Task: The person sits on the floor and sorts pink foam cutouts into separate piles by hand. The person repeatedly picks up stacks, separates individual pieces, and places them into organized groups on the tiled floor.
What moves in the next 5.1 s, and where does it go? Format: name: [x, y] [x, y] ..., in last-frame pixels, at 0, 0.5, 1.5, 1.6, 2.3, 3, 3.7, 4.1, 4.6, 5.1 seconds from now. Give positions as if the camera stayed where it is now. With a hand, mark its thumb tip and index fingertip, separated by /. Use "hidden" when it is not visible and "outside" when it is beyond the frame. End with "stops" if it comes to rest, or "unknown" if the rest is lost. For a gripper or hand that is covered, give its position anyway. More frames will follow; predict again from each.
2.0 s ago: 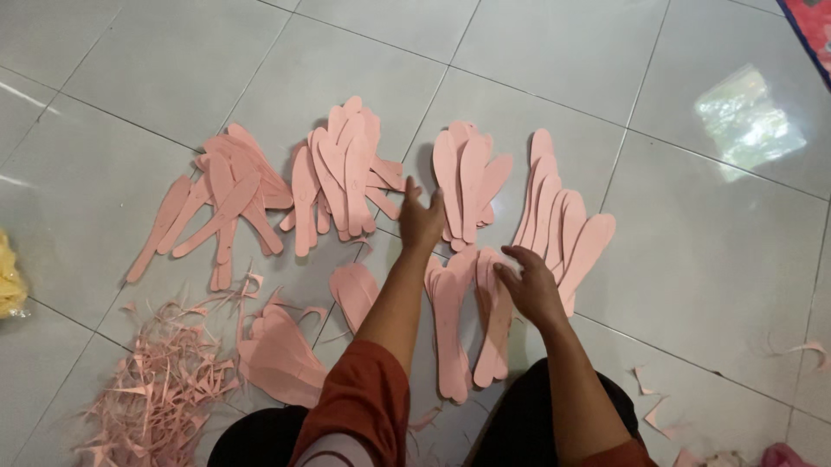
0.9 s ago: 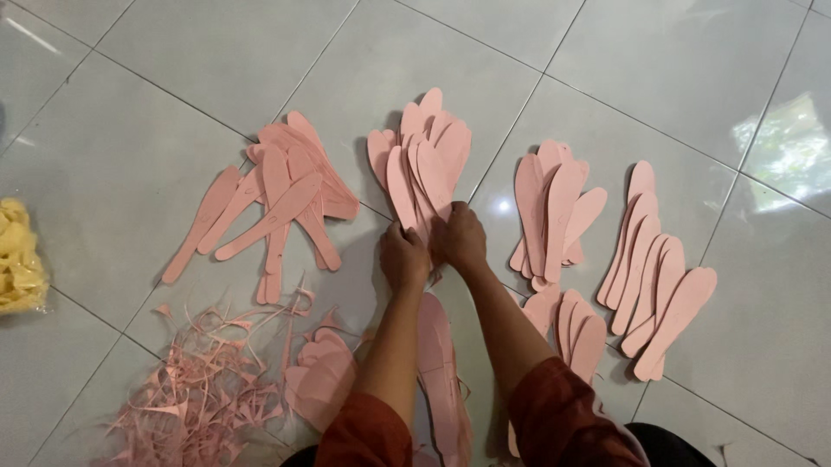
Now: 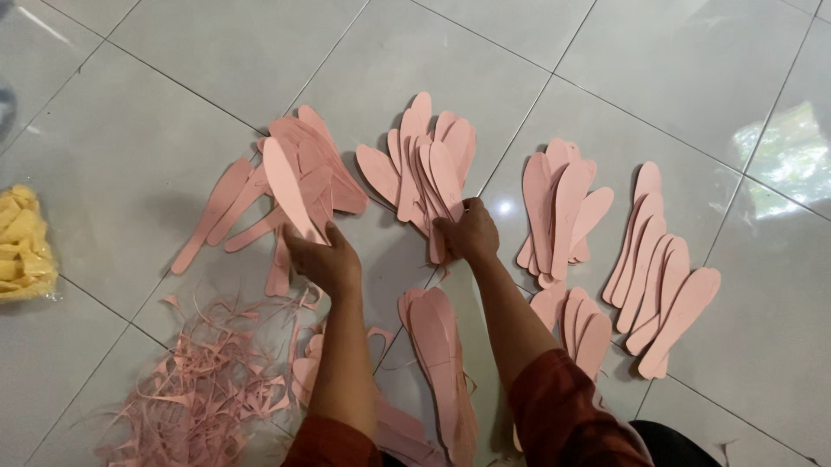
stack of pink foam cutouts: [428, 175] [426, 168] [429, 169] [433, 169] [418, 177] [423, 223] [451, 252] [452, 293] [468, 353] [466, 385]
pink foam cutout: hidden hidden hidden hidden hidden hidden hidden [482, 285] [547, 357] [541, 356]
left hand: [323, 217]/[280, 222] [395, 176]/[389, 179] [406, 185]/[390, 170] [422, 199]/[407, 182] [416, 198]/[442, 192] [465, 262]/[441, 210] [468, 274]/[465, 257] [473, 312]/[470, 295] [475, 354]/[487, 343] [492, 386]/[493, 353]
right hand: [432, 219]/[465, 203] [432, 219]/[464, 199] [442, 200]/[461, 205] [435, 204]/[461, 208] [423, 214]/[449, 190] [431, 235]/[442, 204] [453, 298]/[438, 268] [479, 305]/[493, 287] [541, 354]/[524, 346] [537, 360]/[528, 349]

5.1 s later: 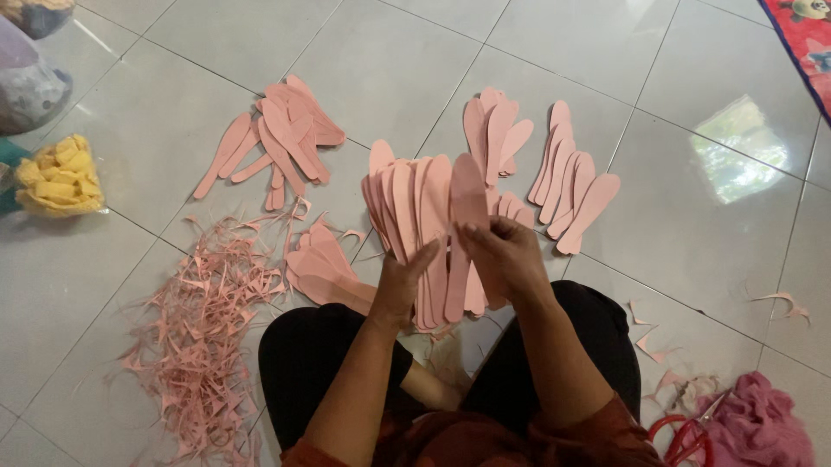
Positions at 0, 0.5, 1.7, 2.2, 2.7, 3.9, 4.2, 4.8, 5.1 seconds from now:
stack of pink foam cutouts: [410, 231] [385, 233] [364, 226] [337, 234] [352, 242] [363, 223] [371, 197] [361, 211] [372, 207]
bunch of light pink foam cutouts: [493, 134] [493, 134] [493, 134] [493, 134] [491, 131] [493, 124] [493, 124] [493, 124] [509, 119]
small stack of pink foam cutouts: [571, 182] [571, 182] [571, 182] [571, 182] [571, 182] [626, 184] [613, 184] stops
pink foam cutout: [473, 227] [471, 237] [407, 133] [407, 133] [407, 133] [407, 133] [407, 133] [421, 132] [418, 131]
pair of pink foam cutouts: hidden hidden [401, 217] [379, 129] [370, 125] stops
left hand: [435, 245]/[439, 231] [397, 242]/[405, 235] [391, 235]/[386, 227] [371, 243]/[358, 229] [378, 249]/[365, 237] [379, 241]/[374, 225] [391, 215]/[388, 204] [380, 227]/[376, 215] [392, 223]/[387, 210]
right hand: [469, 227]/[466, 229] [467, 233]/[462, 237] [404, 228]/[404, 233] [392, 132]/[406, 129] [470, 172]/[508, 147] [607, 194]/[632, 192] [559, 160]/[609, 133] [410, 178]/[413, 156] [497, 156]/[498, 154]

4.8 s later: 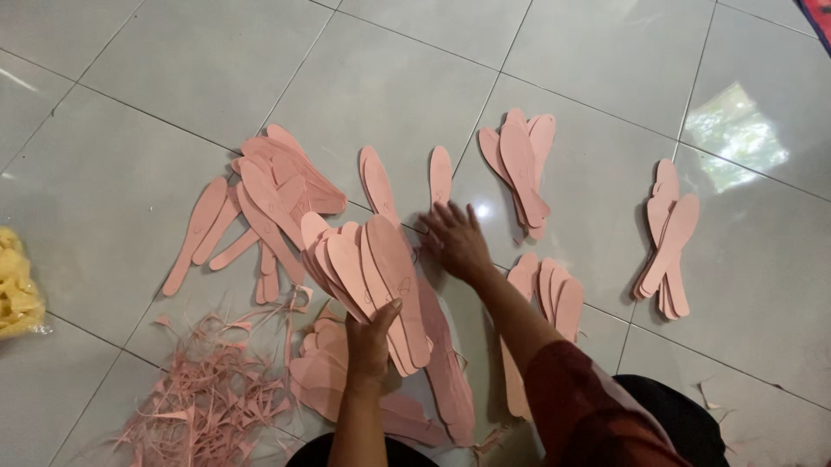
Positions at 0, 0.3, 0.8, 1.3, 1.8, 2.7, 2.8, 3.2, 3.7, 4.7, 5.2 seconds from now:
stack of pink foam cutouts: [370, 282] [383, 275] [395, 265] [388, 265] [357, 257] [338, 261] [341, 260] [364, 260] [374, 260] [389, 261] [386, 259]
bunch of light pink foam cutouts: [518, 169] [534, 159] [556, 171] stops
pink foam cutout: hidden hidden [416, 261] [436, 268] [441, 200] [433, 190] stops
pink foam cutout: hidden hidden hidden hidden hidden [407, 206] [399, 201] [386, 192] stops
pink foam cutout: hidden hidden hidden hidden hidden hidden [372, 261] [422, 249] [418, 272] [462, 202] [462, 202]
left hand: [395, 302]/[387, 282] [409, 294]/[400, 274] [417, 279]/[411, 262] [409, 279]/[410, 264] [393, 269]/[386, 253] [366, 270]/[357, 257] [369, 268]/[360, 257] [375, 276]/[389, 262] [402, 276]/[398, 265] [410, 281]/[409, 268] [406, 279]/[407, 264]
right hand: [422, 230]/[423, 204] [518, 198]/[518, 193] [454, 247]/[465, 220] [445, 265]/[439, 266] [443, 212]/[464, 194] [419, 198]/[422, 194] [411, 194]/[425, 181] [422, 237]/[419, 242] [414, 258]/[416, 261] [418, 266]/[427, 256] [428, 257]/[425, 259]

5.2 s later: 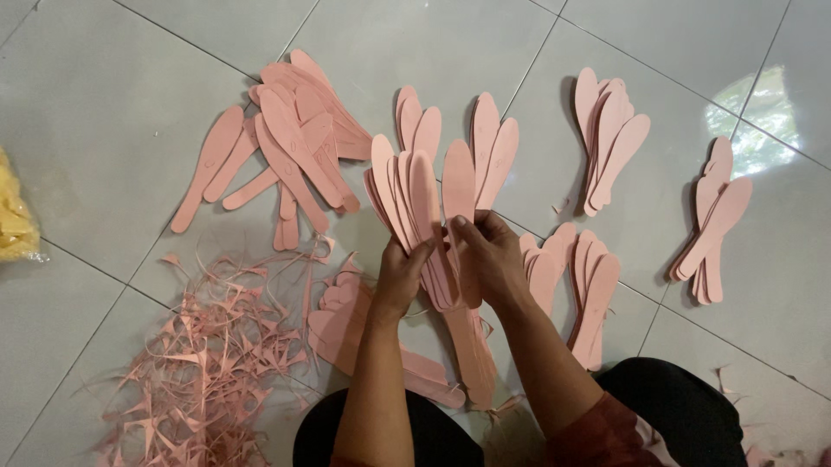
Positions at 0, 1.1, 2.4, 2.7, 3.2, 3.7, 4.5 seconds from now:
stack of pink foam cutouts: [409, 217] [395, 207] [392, 211] [378, 212] [393, 212] [402, 217] [359, 225]
pink foam cutout: [461, 218] [427, 136] [427, 136] [427, 136] hidden hidden hidden
pink foam cutout: hidden [427, 208] [501, 172] [501, 172] [501, 172] [501, 172] hidden
pair of pink foam cutouts: hidden hidden [449, 226] [443, 225] [427, 142] [427, 142] hidden
pair of pink foam cutouts: hidden hidden hidden hidden hidden [447, 237] [439, 147]
left hand: [429, 239]/[430, 224] [416, 232]/[417, 220] [407, 233]/[416, 227] [413, 229]/[408, 218] [403, 232]/[421, 227] [426, 236]/[428, 238] [373, 225]/[383, 223]
right hand: [459, 219]/[454, 221] [430, 211]/[433, 204] [452, 220]/[449, 219] [429, 223]/[429, 225] [421, 205]/[434, 189] [451, 216]/[446, 221] [439, 134]/[438, 139]

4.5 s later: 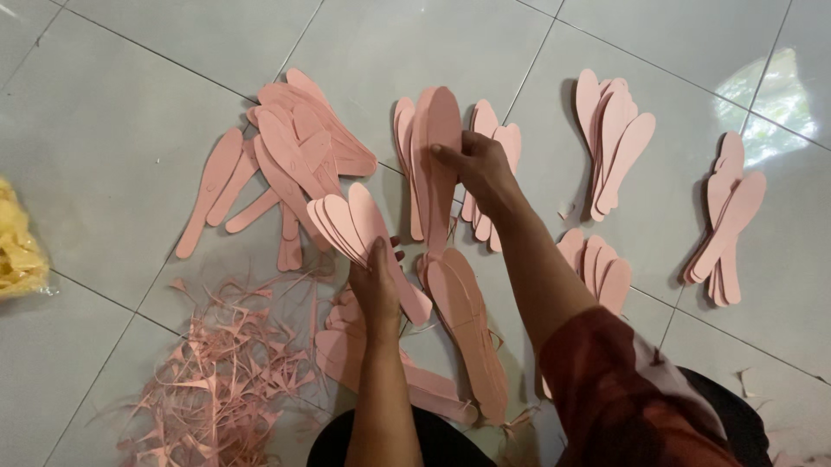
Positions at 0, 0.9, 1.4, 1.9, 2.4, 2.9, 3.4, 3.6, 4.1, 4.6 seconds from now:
stack of pink foam cutouts: [364, 239] [408, 240] [408, 237] [408, 236] [395, 238] [404, 234] [413, 237] [412, 236] hidden hidden
pair of pink foam cutouts: [439, 162] [423, 159] [423, 159] [423, 159] hidden hidden hidden hidden hidden hidden
pink foam cutout: hidden [468, 245] [506, 183] [506, 183] [506, 183] [506, 183] [506, 183] [506, 183] [506, 183] hidden
pair of pink foam cutouts: hidden hidden [460, 241] [453, 239] [444, 172] [423, 159] [423, 159] [423, 159] hidden hidden
pink foam cutout: hidden hidden hidden hidden hidden [452, 236] [465, 244] [464, 246] [473, 226] hidden
left hand: [378, 238]/[387, 236] [421, 247]/[437, 247] [434, 248]/[430, 237] [437, 251]/[434, 242] [395, 239]/[407, 230] [427, 249]/[429, 238] [426, 245]/[427, 233] [423, 242]/[432, 237] [412, 248]/[408, 226] [380, 243]/[387, 223]
right hand: [440, 145]/[438, 149] [468, 229]/[463, 232] [462, 234]/[460, 238] [460, 227]/[455, 234] [449, 178]/[469, 147] [452, 226]/[449, 233] [466, 233]/[456, 238] [473, 233]/[461, 246] [478, 216]/[467, 221] [481, 161]/[510, 143]

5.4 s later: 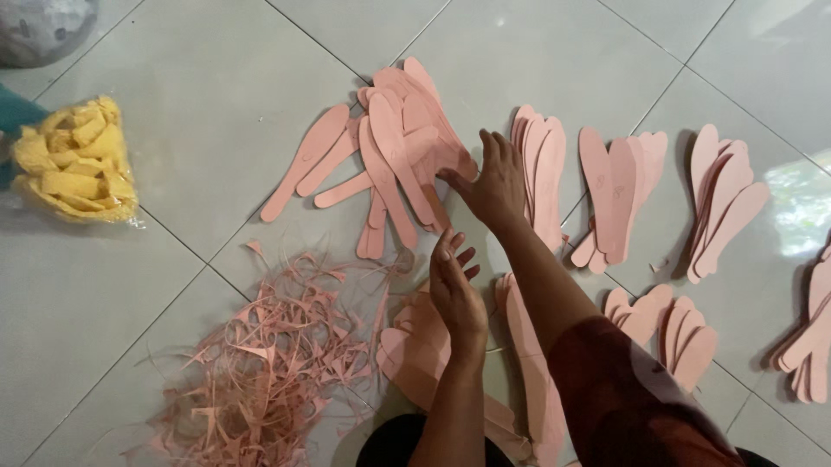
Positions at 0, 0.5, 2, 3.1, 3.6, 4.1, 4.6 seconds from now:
bunch of darker pink foam cutouts: [387, 153] [399, 156] [404, 171] [419, 217] [422, 192] [413, 229] [437, 247]
left hand: [441, 254]/[449, 231] [424, 245]/[402, 228] [442, 228]/[383, 153] [440, 218]/[318, 181] [458, 209]/[319, 192] [443, 253]/[434, 222] [472, 281]/[458, 245]
right hand: [441, 171]/[488, 125] [401, 196]/[452, 144] [394, 227]/[450, 137] [390, 244]/[419, 173] [382, 226]/[390, 194] [440, 311]/[457, 265] [463, 260]/[479, 236]

